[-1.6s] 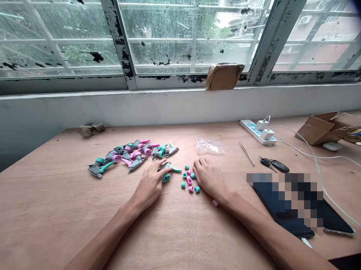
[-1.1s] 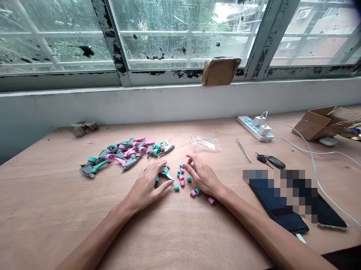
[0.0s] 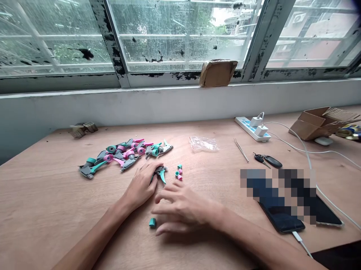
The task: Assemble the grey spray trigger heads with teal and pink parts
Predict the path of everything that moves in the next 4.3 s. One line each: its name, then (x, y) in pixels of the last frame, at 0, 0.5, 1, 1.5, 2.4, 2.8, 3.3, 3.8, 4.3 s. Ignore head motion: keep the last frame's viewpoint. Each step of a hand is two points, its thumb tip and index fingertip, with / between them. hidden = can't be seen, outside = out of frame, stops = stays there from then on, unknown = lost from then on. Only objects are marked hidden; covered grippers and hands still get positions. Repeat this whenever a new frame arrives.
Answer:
grey spray head with teal trigger: (160, 173) (159, 172) (156, 172) (156, 175) (158, 180) (162, 187) (161, 189) stops
small teal nozzle cap: (152, 223) (165, 199) (174, 182) (181, 170) (182, 167) (178, 170) (174, 174) (173, 176) (172, 179)
small teal nozzle cap: (193, 189) (193, 189) (193, 189) (193, 189) (193, 189) (186, 214) (184, 213) (193, 214) (201, 207)
small pink nozzle cap: (207, 199) (207, 199) (207, 199) (207, 199) (207, 199) (207, 199) (224, 214) (237, 226) (235, 228)
left hand: (156, 174)/(164, 166) (156, 174)/(164, 166) (155, 174)/(163, 164) (166, 181)/(163, 164) (165, 169)/(166, 175) (171, 179)/(169, 176) (168, 173)/(171, 180) (169, 174)/(170, 183) (171, 175)/(170, 186)
right hand: (155, 238)/(154, 215) (155, 220)/(158, 216) (173, 186)/(172, 184) (176, 173)/(177, 171) (178, 170)/(178, 170) (181, 165)/(182, 172) (176, 178)/(171, 173) (174, 181)/(169, 176) (173, 182)/(166, 176)

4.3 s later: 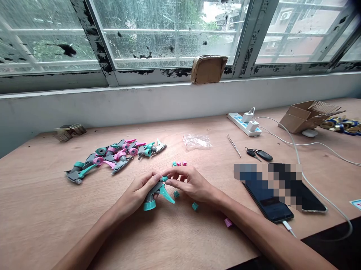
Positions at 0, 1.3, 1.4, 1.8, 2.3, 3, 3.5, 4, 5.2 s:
grey spray head with teal trigger: (155, 192) (159, 195) (159, 195) (157, 191) (152, 187) (151, 187) (151, 187) (158, 178) (162, 175)
small teal nozzle cap: (165, 179) (168, 182) (168, 182) (165, 178) (159, 174) (158, 174) (158, 174) (166, 168) (169, 168)
left hand: (164, 176)/(163, 186) (165, 180)/(168, 180) (165, 180)/(170, 182) (163, 176)/(164, 185) (157, 172)/(160, 178) (156, 172)/(154, 185) (155, 171)/(154, 185) (164, 166)/(160, 171) (166, 173)/(170, 170)
right hand: (165, 183)/(158, 177) (165, 179)/(171, 190) (167, 175)/(176, 191) (187, 151)/(182, 166) (229, 192)/(217, 177) (184, 221)/(175, 197) (172, 177)/(164, 175) (169, 169)/(162, 164) (170, 166)/(170, 171)

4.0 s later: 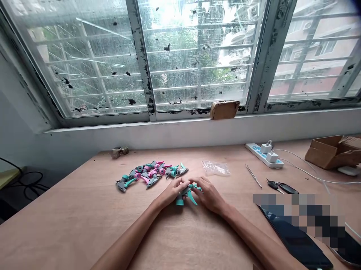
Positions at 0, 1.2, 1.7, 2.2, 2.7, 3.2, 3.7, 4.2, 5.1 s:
grey spray head with teal trigger: (184, 194) (188, 191) (187, 189) (189, 189) (190, 190) (189, 189) (190, 189) (192, 191) (192, 191)
small teal nozzle cap: (191, 186) (193, 186) (195, 184) (197, 183) stops
left hand: (190, 183)/(186, 188) (192, 190)/(194, 188) (190, 187)/(194, 186) (192, 185)/(194, 184) (192, 184)/(186, 188) (190, 182)/(186, 188) (192, 181)/(189, 189) (194, 185)/(189, 191) (195, 184)/(190, 192)
right hand: (194, 188)/(188, 182) (195, 184)/(194, 190) (195, 186)/(194, 186) (198, 182)/(197, 186) (199, 184)/(198, 191) (197, 186)/(195, 188) (199, 183)/(197, 189) (200, 182)/(203, 197) (200, 183)/(202, 194)

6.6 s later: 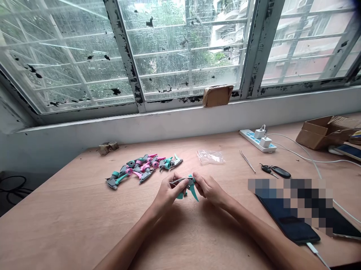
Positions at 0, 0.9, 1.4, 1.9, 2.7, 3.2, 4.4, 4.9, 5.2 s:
grey spray head with teal trigger: (187, 184) (189, 184) (187, 185) (186, 185) (186, 185) (188, 187) (187, 188) (184, 180) (208, 163)
small teal nozzle cap: (190, 176) (191, 176) (190, 176) (190, 176) (191, 176) (191, 177) (191, 178) (207, 164) (215, 157)
left hand: (189, 180)/(183, 185) (190, 180)/(185, 185) (188, 178)/(184, 188) (187, 178)/(182, 187) (188, 178)/(183, 187) (192, 182)/(186, 186) (193, 190)/(187, 190) (185, 179)/(184, 178) (186, 183)/(187, 181)
right hand: (194, 171)/(200, 189) (194, 173)/(197, 190) (193, 177)/(195, 187) (192, 179)/(195, 188) (192, 178)/(196, 188) (195, 175)/(195, 191) (191, 171)/(199, 192) (190, 177)/(188, 173) (210, 159)/(211, 156)

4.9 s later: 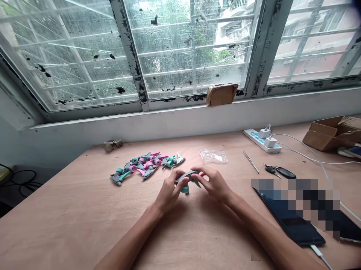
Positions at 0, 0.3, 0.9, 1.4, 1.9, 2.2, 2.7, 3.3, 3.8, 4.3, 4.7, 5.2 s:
grey spray head with teal trigger: (187, 178) (211, 162) (221, 159) (224, 162) (227, 163) stops
grey spray head with pink trigger: (149, 173) (149, 173) (149, 173) (149, 173) (150, 170) (169, 177) (169, 177) (176, 175) (182, 177) (183, 180) stops
small teal nozzle cap: (210, 163) (218, 157) (228, 156) (231, 159) (234, 162) stops
small pink nozzle cap: hidden (201, 178) (201, 178) (201, 178) (201, 178) (201, 178) (200, 179) (198, 171) (193, 175) stops
left hand: (187, 177)/(186, 177) (189, 182)/(189, 179) (191, 184)/(192, 185) (177, 174)/(178, 171) (162, 170)/(163, 165) (163, 174)/(172, 170) (163, 182)/(178, 176) (172, 177)/(175, 172) (180, 181)/(185, 173) (181, 184)/(188, 175) stops
right hand: (193, 175)/(190, 171) (213, 158)/(214, 155) (224, 156)/(224, 156) (222, 161)/(223, 156) (210, 162)/(208, 157) (203, 173)/(196, 174) (201, 177)/(199, 179) (198, 173)/(197, 173) (195, 177)/(193, 177) (193, 178)/(191, 177) stops

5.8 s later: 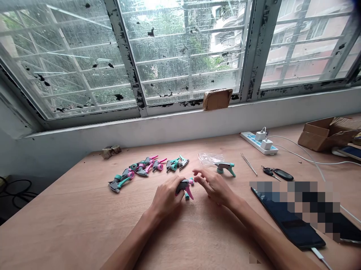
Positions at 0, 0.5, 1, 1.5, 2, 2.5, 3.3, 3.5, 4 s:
right hand: (194, 177)/(191, 175) (191, 183)/(191, 186) (191, 185)/(190, 185) (193, 185)/(190, 185) (191, 186)/(191, 183) (191, 184)/(192, 187) (192, 185)/(194, 189) (192, 187)/(189, 182) (193, 184)/(195, 190)

